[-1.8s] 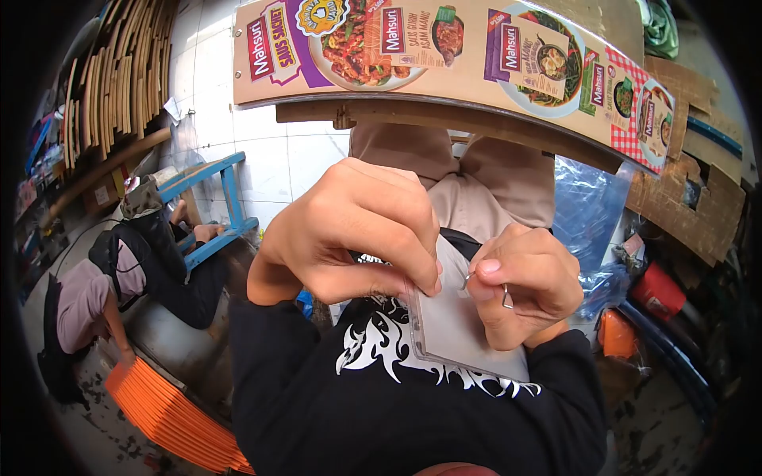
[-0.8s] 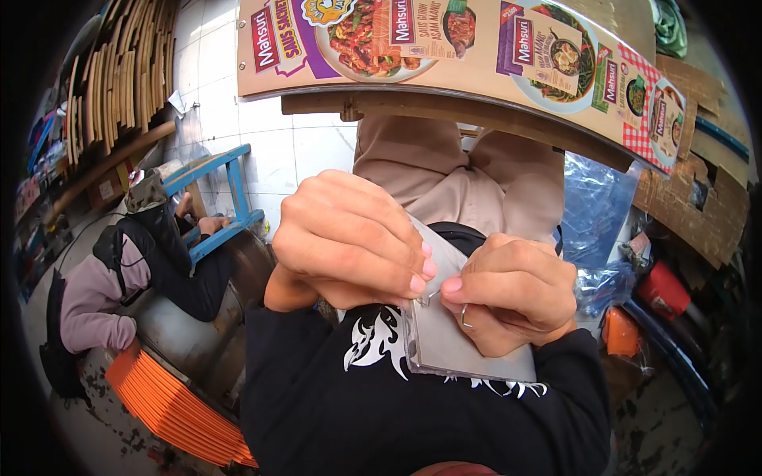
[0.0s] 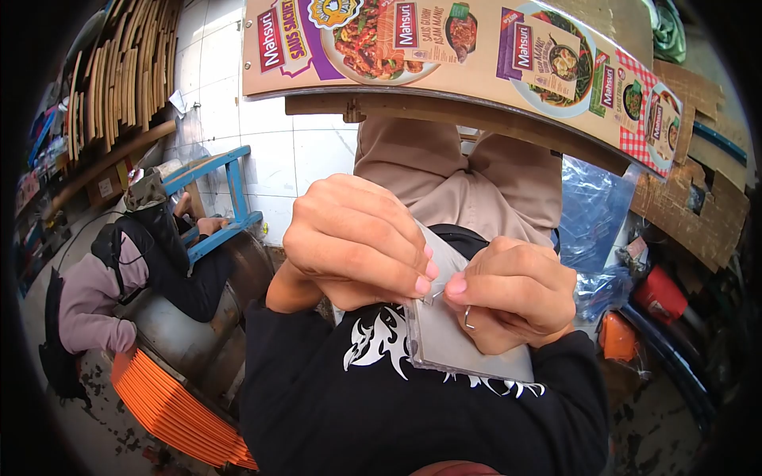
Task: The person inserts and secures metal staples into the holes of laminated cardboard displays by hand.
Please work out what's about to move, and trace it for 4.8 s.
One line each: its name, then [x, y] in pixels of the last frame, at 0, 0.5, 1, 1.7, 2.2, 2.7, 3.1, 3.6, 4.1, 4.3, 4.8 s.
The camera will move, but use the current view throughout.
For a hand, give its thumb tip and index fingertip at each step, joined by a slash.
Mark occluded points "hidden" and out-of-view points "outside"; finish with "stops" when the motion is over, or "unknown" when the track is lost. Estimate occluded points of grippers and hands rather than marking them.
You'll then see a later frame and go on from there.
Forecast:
laminated Mahsuri cardboard display strip: [455, 329] [454, 331] [457, 329] [455, 331] [456, 333] [455, 334] [455, 334] [474, 330] [488, 283] [487, 280] [485, 308]
small bent metal wire hook: [454, 303] [450, 304] [458, 302] [451, 304] [456, 309] [451, 305] [455, 301] [493, 264] [541, 218] [541, 216] [572, 218]
right hand: [449, 290]/[451, 287] [446, 289]/[447, 283] [452, 287]/[458, 281] [451, 288]/[453, 284] [453, 293]/[459, 290] [466, 286]/[457, 284] [455, 284]/[459, 280] [480, 262]/[488, 246] [518, 231]/[522, 208] [520, 229]/[524, 205] [547, 232]/[552, 200]

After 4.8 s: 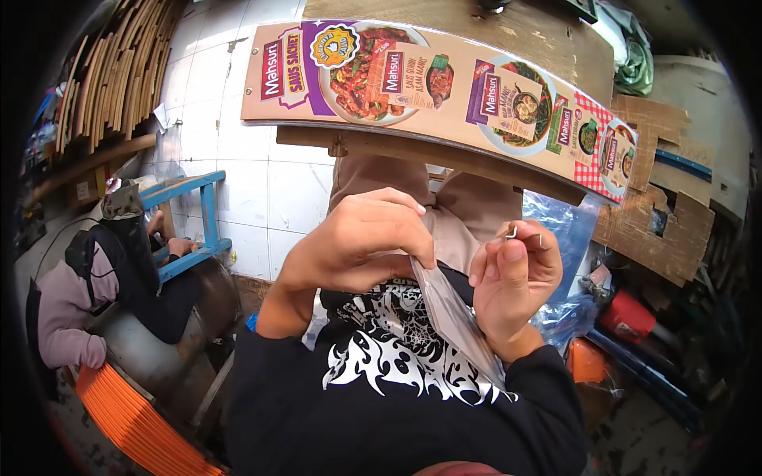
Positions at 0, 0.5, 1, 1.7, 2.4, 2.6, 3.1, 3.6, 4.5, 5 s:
laminated Mahsuri cardboard display strip: [455, 315] [486, 246] [475, 230] [466, 238] [490, 256] [547, 270] [616, 329] [591, 286] [429, 346] [419, 326]
small bent metal wire hook: [525, 236] [572, 201] [459, 193] [445, 214] [538, 287] [598, 292] [654, 343] [606, 316] [448, 327] [428, 293]
left hand: [420, 274]/[430, 262] [427, 214]/[430, 192] [426, 223]/[436, 175] [419, 246]/[427, 192] [403, 232]/[419, 180] [456, 234]/[478, 179] [518, 295]/[546, 227] [506, 252]/[521, 156] [404, 306]/[397, 299] [389, 303]/[397, 284]
right hand: [504, 248]/[508, 222] [552, 209]/[561, 177] [457, 205]/[466, 187] [447, 227]/[451, 203] [532, 295]/[535, 286] [583, 294]/[597, 286] [644, 344]/[663, 346] [609, 319]/[613, 324] [428, 349]/[434, 328] [417, 288]/[422, 274]

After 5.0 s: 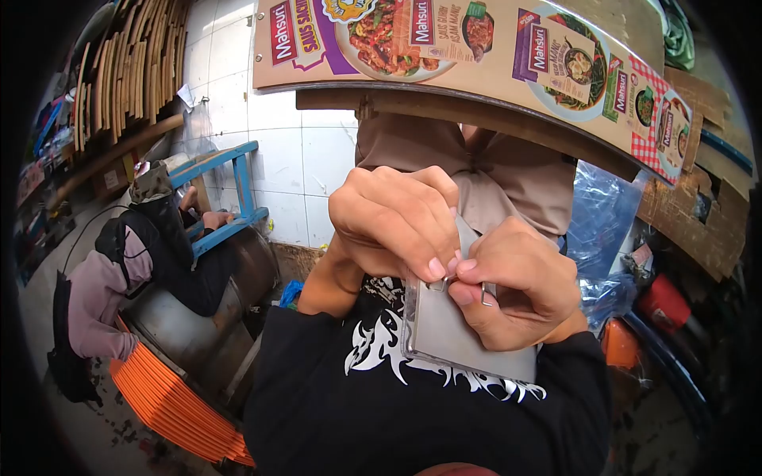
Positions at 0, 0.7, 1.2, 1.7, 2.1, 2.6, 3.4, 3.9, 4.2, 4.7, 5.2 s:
laminated Mahsuri cardboard display strip: [455, 327] [472, 307] [480, 306] [484, 311] [484, 311] [491, 312] [486, 319] stops
small bent metal wire hook: [469, 287] [483, 273] [496, 224] [487, 284] [484, 272] [550, 195] [488, 273] [485, 275] [480, 274] [474, 282] [487, 284]
left hand: [421, 298]/[432, 274] [444, 283]/[451, 254] [430, 282]/[434, 235] [440, 278]/[442, 244] [445, 278]/[440, 248] [438, 282]/[435, 255] [447, 284]/[444, 249] [446, 283]/[442, 251] [446, 282]/[439, 251] [448, 283]/[441, 257] [451, 289]/[444, 260]
right hand: [455, 278]/[463, 264] [471, 254]/[484, 241] [489, 227]/[503, 217] [474, 267]/[490, 258] [474, 257]/[489, 248] [529, 199]/[547, 185] [475, 262]/[491, 252] [474, 263]/[491, 254] [472, 260]/[485, 249] [471, 270]/[478, 260] [473, 270]/[489, 262]

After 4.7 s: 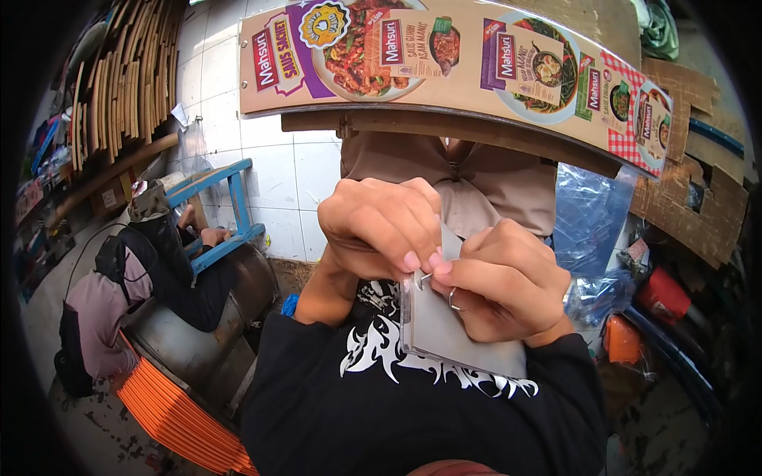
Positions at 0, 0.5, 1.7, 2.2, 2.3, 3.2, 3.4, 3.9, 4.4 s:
laminated Mahsuri cardboard display strip: [450, 324] [454, 325] [531, 314] [541, 274] [542, 273] [506, 251] [498, 238] [504, 239] [505, 245]
small bent metal wire hook: [442, 287] [453, 288] [544, 232] [565, 227] [569, 226] [599, 218] [490, 222] [469, 229] [463, 236]
left hand: [416, 289]/[407, 265] [418, 294]/[410, 267] [498, 258]/[491, 216] [522, 176]/[515, 152] [520, 172]/[511, 146] [437, 208]/[444, 180] [437, 221]/[440, 194] [432, 245]/[432, 212] [429, 252]/[432, 223]
right hand: [441, 276]/[441, 266] [442, 275]/[451, 268] [509, 237]/[518, 217] [541, 160]/[522, 150] [539, 155]/[520, 146] [572, 228]/[586, 192] [479, 235]/[500, 210] [463, 240]/[479, 223] [463, 247]/[474, 228]

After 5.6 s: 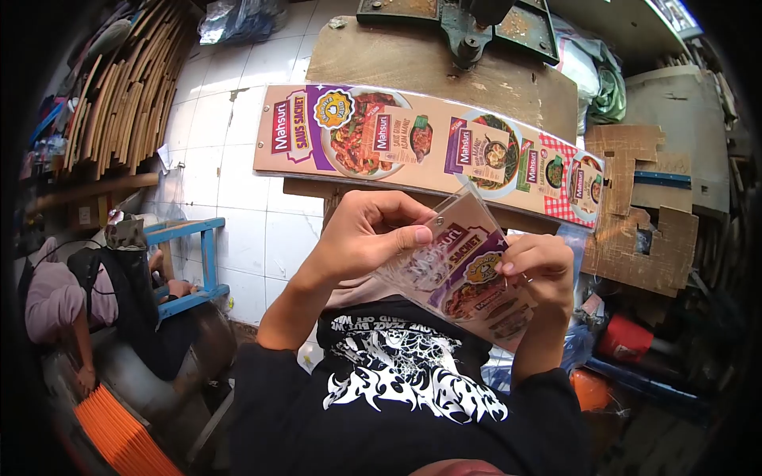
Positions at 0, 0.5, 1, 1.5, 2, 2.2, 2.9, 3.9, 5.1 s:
laminated Mahsuri cardboard display strip: [467, 271] [484, 250] [491, 230] [485, 230] [454, 240] [445, 247] [408, 251] [446, 131] [429, 143]
small bent metal wire hook: [517, 274] [530, 220] [467, 234] [456, 240] [397, 245] [375, 254] [546, 240] [630, 151] hidden
left hand: [428, 238]/[435, 222] [440, 229]/[441, 195] [449, 250]/[441, 209] [443, 265]/[428, 212] [389, 262]/[379, 226] [368, 264]/[361, 234] [286, 245]/[294, 229] [251, 109]/[257, 103] [266, 106]/[269, 114]
right hand: [509, 275]/[509, 268] [514, 224]/[522, 209] [463, 236]/[475, 217] [452, 240]/[462, 219] [406, 249]/[405, 231] [391, 259]/[385, 239] [536, 238]/[544, 226] [633, 153]/[629, 150] [613, 180]/[607, 174]

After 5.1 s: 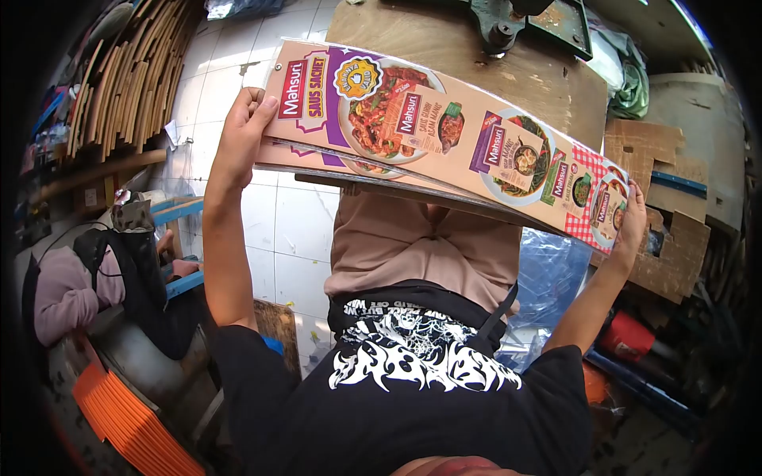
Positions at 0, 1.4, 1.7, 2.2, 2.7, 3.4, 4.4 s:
laminated Mahsuri cardboard display strip: [446, 133] [448, 111] [488, 59] [480, 69] stops
laminated Mahsuri cardboard display strip: [423, 186] [423, 186] [423, 186] [423, 186] [429, 165] [436, 165] [488, 273]
left hand: [272, 95]/[275, 102] [218, 94]/[222, 101] [278, 43]/[277, 44] [288, 58]/[280, 55] [246, 137]/[239, 132] [202, 159]/[196, 126] [461, 247]/[483, 196]
right hand: [632, 186]/[627, 179] [673, 179]/[673, 175] [677, 128]/[676, 123] [658, 115]/[656, 111] [620, 195]/[618, 192] [626, 208]/[625, 205] [508, 227]/[522, 210]

